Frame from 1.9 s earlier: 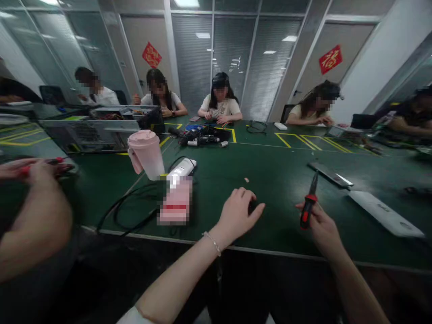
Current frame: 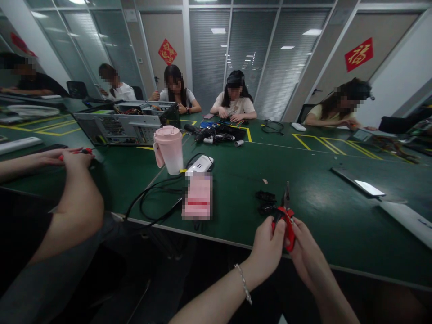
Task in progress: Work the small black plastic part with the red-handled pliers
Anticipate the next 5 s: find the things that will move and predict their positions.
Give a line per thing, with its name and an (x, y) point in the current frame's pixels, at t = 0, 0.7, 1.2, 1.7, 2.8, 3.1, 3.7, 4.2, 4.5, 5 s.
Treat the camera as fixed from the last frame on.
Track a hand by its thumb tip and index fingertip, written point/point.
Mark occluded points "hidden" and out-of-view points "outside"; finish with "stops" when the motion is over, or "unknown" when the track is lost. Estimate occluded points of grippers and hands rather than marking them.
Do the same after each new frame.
red-handled pliers: (286, 212) (281, 210) (285, 210) hidden (299, 213) (293, 211) (288, 213) stops
small black plastic part: (267, 210) (267, 210) (267, 210) (267, 209) (260, 208) stops
left hand: (280, 220)/(286, 230) (277, 218)/(281, 229) (298, 238)/(292, 227) (266, 212)/(258, 203) (259, 213)/(261, 203) stops
right hand: (290, 224)/(286, 223) (285, 217)/(284, 221) (293, 223)/(277, 217) unknown

